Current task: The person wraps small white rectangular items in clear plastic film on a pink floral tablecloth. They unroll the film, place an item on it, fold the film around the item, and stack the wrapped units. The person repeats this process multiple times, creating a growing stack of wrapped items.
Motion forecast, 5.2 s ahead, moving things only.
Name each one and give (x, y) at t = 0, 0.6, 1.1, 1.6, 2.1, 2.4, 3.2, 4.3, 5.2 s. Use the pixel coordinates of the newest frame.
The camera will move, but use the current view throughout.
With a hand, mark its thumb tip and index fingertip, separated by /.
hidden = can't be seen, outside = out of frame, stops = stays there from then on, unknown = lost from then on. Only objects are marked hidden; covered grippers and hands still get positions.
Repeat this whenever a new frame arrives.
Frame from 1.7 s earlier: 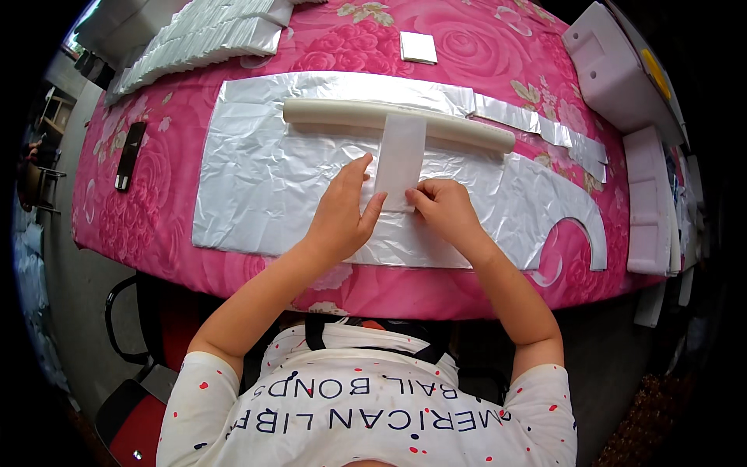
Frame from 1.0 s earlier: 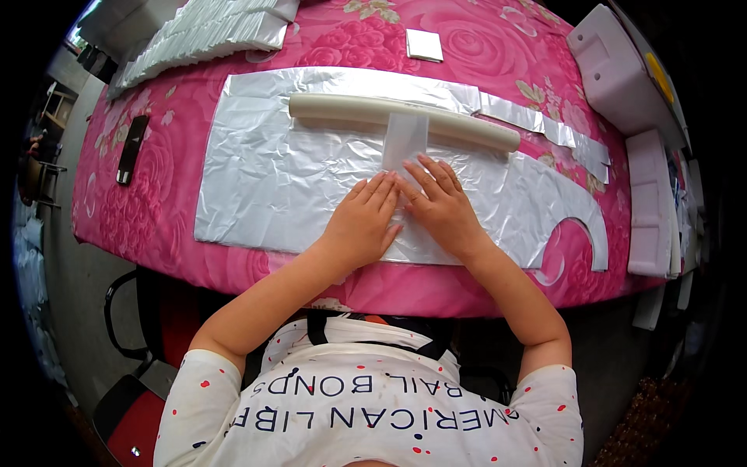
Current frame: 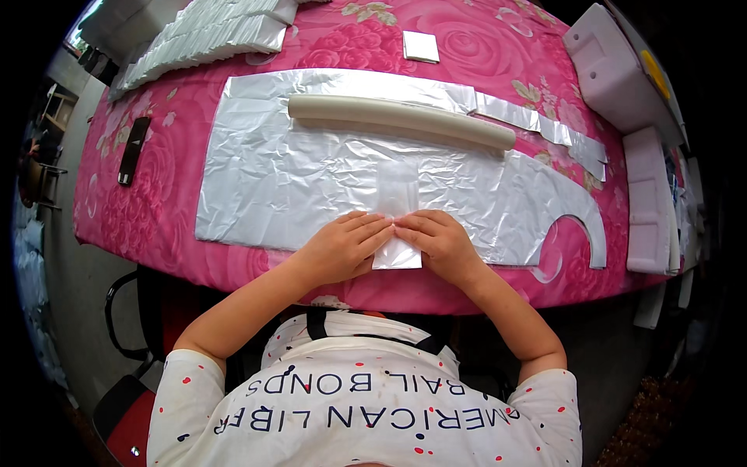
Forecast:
cream plastic tube: (404, 116) (404, 116) (404, 116) (404, 116) (404, 116) (404, 116) (404, 116) (444, 187) (452, 197)
folded white plastic bag: (397, 218) (397, 186) (410, 185) (363, 239) (316, 292) (307, 272) (427, 42) stops
translucent plastic bag with handles: hidden hidden hidden hidden hidden hidden (388, 176) (388, 176) (457, 192)
left hand: (369, 255)/(392, 230) (386, 198)/(360, 156) (412, 221)/(407, 163) (419, 281)/(419, 203) (308, 307)/(321, 269) (287, 272)/(323, 264) (332, 290)/(352, 255) (451, 260)/(457, 200) (462, 257)/(462, 209)
right hand: (415, 242)/(400, 229) (413, 194)/(418, 205) (411, 196)/(420, 204) (438, 221)/(447, 215) (407, 238)/(411, 231) (350, 282)/(338, 252) (430, 55)/(433, 51) (544, 210)/(547, 191) (516, 217)/(517, 211)

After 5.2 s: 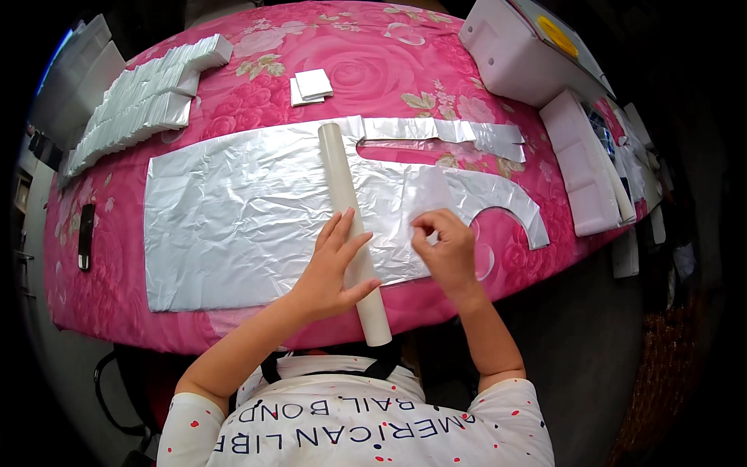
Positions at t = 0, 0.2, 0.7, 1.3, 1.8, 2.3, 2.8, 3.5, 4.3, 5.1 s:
translucent plastic bag with handles: (379, 216) (388, 220) (333, 261) (349, 263) (404, 235) (318, 248) (361, 241) (374, 247) (319, 215) (318, 212)
left hand: (376, 281)/(367, 237) (341, 241)/(348, 240) (294, 271)/(293, 261) (314, 273)/(306, 264) (307, 274)/(292, 278) (251, 266)/(233, 269) (333, 322)/(297, 311) (272, 280)/(248, 285) (244, 232)/(245, 214) (338, 257)/(332, 220)
right hand: (422, 229)/(422, 223) (334, 280)/(330, 267) (326, 302)/(322, 275) (344, 271)/(345, 271) (576, 228)/(578, 222) (365, 333)/(387, 317) (319, 326)/(329, 312) (485, 221)/(484, 219) (355, 336)/(377, 334) (334, 161)/(329, 169)

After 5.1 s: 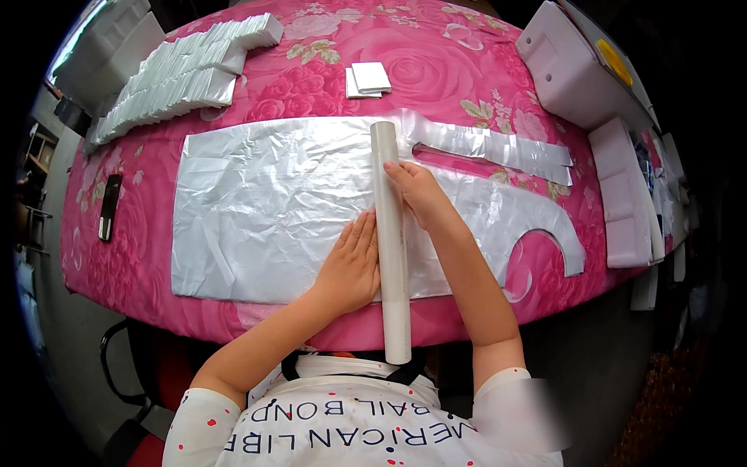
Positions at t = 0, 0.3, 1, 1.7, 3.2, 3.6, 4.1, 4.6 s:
cream plastic tube: (391, 238) (394, 241) (394, 241) (394, 241) (192, 229) (187, 240) (217, 239) (245, 245)
translucent plastic bag with handles: (356, 208) (359, 205) (341, 204) (281, 208) (197, 205) (192, 204) (225, 204) (254, 203)
left hand: (379, 261)/(377, 222) (378, 263)/(378, 222) (380, 262)/(380, 223) (359, 240)/(353, 202) (208, 319)/(181, 293) (213, 338)/(220, 309) (244, 345)/(259, 322) (232, 316)/(270, 319)
right hand: (387, 162)/(380, 169) (467, 108)/(453, 103) (372, 66)/(356, 59) (248, 221)/(246, 188) (184, 278)/(172, 249) (174, 234)/(194, 193) (203, 211)/(214, 188) (230, 242)/(235, 219)

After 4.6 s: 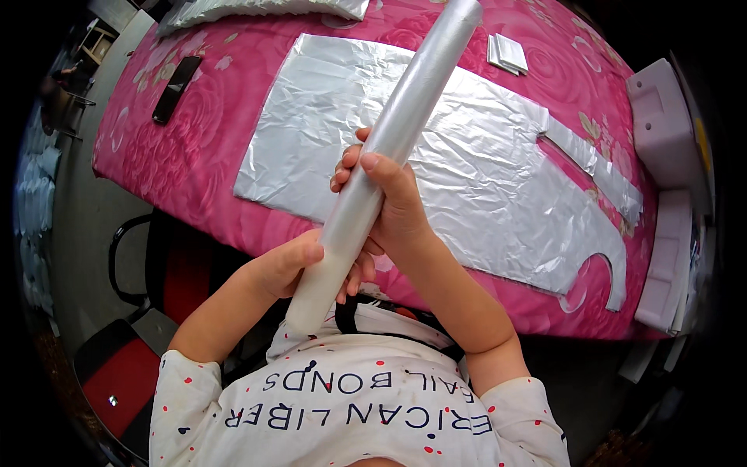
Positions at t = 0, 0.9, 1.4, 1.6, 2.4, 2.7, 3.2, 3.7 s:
cream plastic tube: (382, 161) (367, 241) (340, 275) (356, 279) (434, 195) (488, 180) (462, 224) (478, 104)
translucent plastic bag with handles: (403, 120) (395, 219) (513, 187) (496, 188) (448, 167) (440, 184) (439, 184) (438, 195)
left hand: (336, 238)/(364, 254) (324, 283)/(326, 299) (288, 314)/(297, 309) (298, 308)/(302, 290) (414, 291)/(430, 230) (421, 298)/(436, 236) (414, 303)/(437, 250) (396, 293)/(419, 273)
right hand: (369, 152)/(360, 132) (464, 153)/(462, 158) (577, 150)/(576, 154) (567, 148)/(564, 152) (471, 187)/(477, 155) (502, 206)/(509, 172) (488, 242)/(488, 208) (491, 123)/(485, 93)

